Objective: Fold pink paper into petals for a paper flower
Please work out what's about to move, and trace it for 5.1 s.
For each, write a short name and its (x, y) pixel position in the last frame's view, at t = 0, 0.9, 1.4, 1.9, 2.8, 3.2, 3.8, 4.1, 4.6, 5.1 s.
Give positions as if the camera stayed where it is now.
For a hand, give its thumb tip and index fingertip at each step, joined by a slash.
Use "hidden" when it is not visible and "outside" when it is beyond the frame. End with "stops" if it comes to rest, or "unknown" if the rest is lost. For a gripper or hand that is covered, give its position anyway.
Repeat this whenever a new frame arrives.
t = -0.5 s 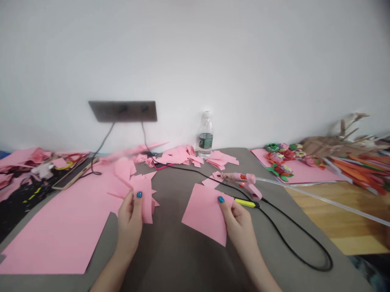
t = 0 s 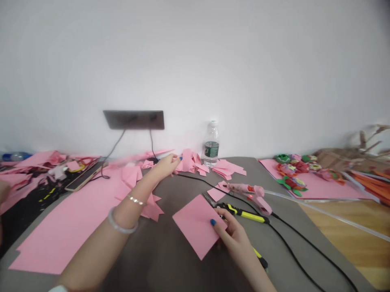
pink paper square with diagonal crease: (199, 225) (192, 214) (187, 206) stops
creased pink paper sheet: hidden (181, 215) (187, 243) (193, 236) (182, 224) (184, 247) (194, 268) (177, 270) outside (200, 264)
left hand: (180, 164)/(179, 160) (164, 222)/(172, 232) (179, 239)/(179, 216) (182, 250)/(185, 228) (174, 243)/(176, 226) (172, 246)/(182, 246) (178, 258)/(175, 289) (163, 259)/(175, 269) (173, 271)/outside (158, 262)/(156, 286)
right hand: (212, 217)/(208, 214) (194, 226)/(195, 195) (188, 243)/(185, 218) (207, 218)/(203, 208) (198, 238)/(196, 228) (206, 238)/(202, 247) (199, 258)/(191, 263) (221, 242)/(216, 244) (198, 252)/(196, 265) (225, 235)/(226, 249)

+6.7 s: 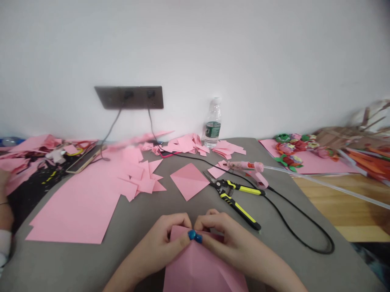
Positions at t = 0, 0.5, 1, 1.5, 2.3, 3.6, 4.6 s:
creased pink paper sheet: (200, 264) (198, 266) (196, 264) (198, 260) (191, 221) (220, 209) (190, 177)
narrow pink paper strip: hidden hidden hidden hidden hidden (139, 207) (164, 147)
left hand: (196, 228)/(184, 240) (194, 226)/(186, 246) (190, 221)/(182, 239) (184, 218)/(181, 231) (169, 202)/(170, 210) (137, 188)/(138, 192) (166, 147)/(166, 138)
right hand: (193, 232)/(200, 249) (190, 231)/(199, 248) (188, 230)/(197, 244) (194, 216)/(196, 228) (200, 207)/(193, 210) (225, 194)/(225, 203) (191, 196)/(185, 188)

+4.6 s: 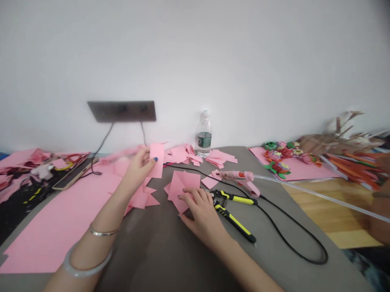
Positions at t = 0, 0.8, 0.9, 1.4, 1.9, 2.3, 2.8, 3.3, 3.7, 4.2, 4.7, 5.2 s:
creased pink paper sheet: (185, 189) (186, 185) (187, 186) (189, 185) (184, 199) stops
creased pink paper sheet: hidden hidden hidden hidden hidden hidden (130, 192) (173, 204) (177, 220) (184, 223) (178, 209) (181, 224)
left hand: (159, 160)/(159, 151) (174, 176)/(174, 169) (175, 189)/(175, 174) (164, 200)/(160, 175) (165, 199)/(167, 181) (159, 196)/(168, 185) (125, 188)/(131, 191) (168, 226)/(177, 227) (171, 223)/(173, 206) (180, 233)/(178, 221) (175, 228)/(175, 212) (165, 226)/(176, 228)
right hand: (186, 210)/(179, 201) (208, 213)/(201, 208) (207, 202)/(201, 195) (202, 181)/(199, 173) (198, 192)/(193, 184) (204, 201)/(201, 193) (202, 212)/(197, 205) (183, 209)/(182, 208) (185, 214)/(180, 203) (195, 205)/(194, 200) (194, 215)/(196, 193) (195, 221)/(192, 224)

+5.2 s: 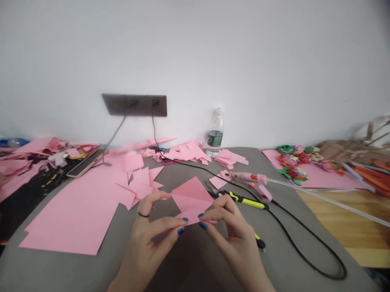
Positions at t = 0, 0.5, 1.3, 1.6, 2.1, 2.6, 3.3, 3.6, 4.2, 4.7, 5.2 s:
creased pink paper sheet: (190, 221) (199, 248) (191, 264) (194, 248) (196, 246) (192, 248) (201, 251) (192, 238) (188, 245) (187, 260) (196, 246)
left hand: (174, 220)/(185, 223) (179, 233)/(189, 243) (177, 238)/(178, 256) (164, 235)/(158, 253) (185, 246)/(196, 219) (184, 239)/(184, 248) (188, 240)/(186, 236) (180, 230)/(172, 218) (167, 234)/(186, 238) (179, 250)/(184, 223) (178, 236)/(183, 247)
right hand: (205, 219)/(201, 222) (207, 234)/(199, 240) (193, 234)/(193, 247) (209, 221)/(212, 237) (202, 216)/(202, 228) (200, 216)/(207, 234) (201, 220)/(207, 230) (205, 217)/(210, 220) (210, 211)/(205, 217) (197, 227)/(193, 232) (200, 238)/(192, 241)

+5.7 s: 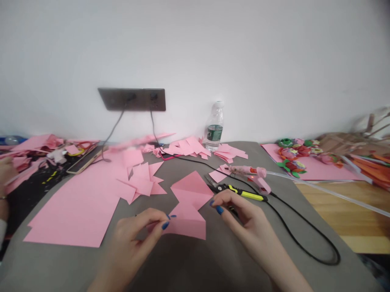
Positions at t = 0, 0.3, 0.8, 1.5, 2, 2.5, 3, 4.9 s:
creased pink paper sheet: (185, 222) (190, 234) (186, 214) (183, 242) (197, 275) (201, 279) (203, 279) (225, 217)
left hand: (163, 220)/(168, 228) (181, 235)/(188, 235) (165, 210)/(170, 218) (189, 233)/(177, 233) (193, 240)/(177, 249) (189, 240)/(178, 254) (190, 236)/(183, 252) unknown
right hand: (221, 207)/(216, 209) (192, 246)/(200, 250) (206, 223)/(212, 241) (196, 242)/(191, 225) (190, 238)/(199, 248) (190, 240)/(193, 253) (192, 234)/(194, 248) (235, 191)/(239, 208)

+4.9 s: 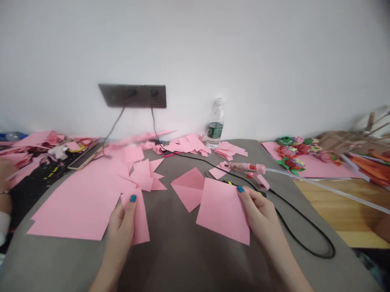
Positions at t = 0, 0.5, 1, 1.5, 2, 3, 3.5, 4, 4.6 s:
creased pink paper sheet: (224, 210) (193, 188) (190, 190) (195, 178) stops
narrow pink paper strip: hidden (148, 225) (152, 223) (197, 162) (197, 155) stops
creased pink paper sheet: hidden hidden hidden hidden (125, 187) (170, 210) (186, 209) (193, 233) (190, 218)
right hand: (235, 187)/(239, 203) (207, 187)/(210, 191) (202, 194)/(200, 195) (196, 165)/(198, 167) (201, 168)/(195, 157) (181, 206)/(183, 203) (194, 211)/(206, 219) (201, 207)/(212, 221) (203, 210)/(202, 212)

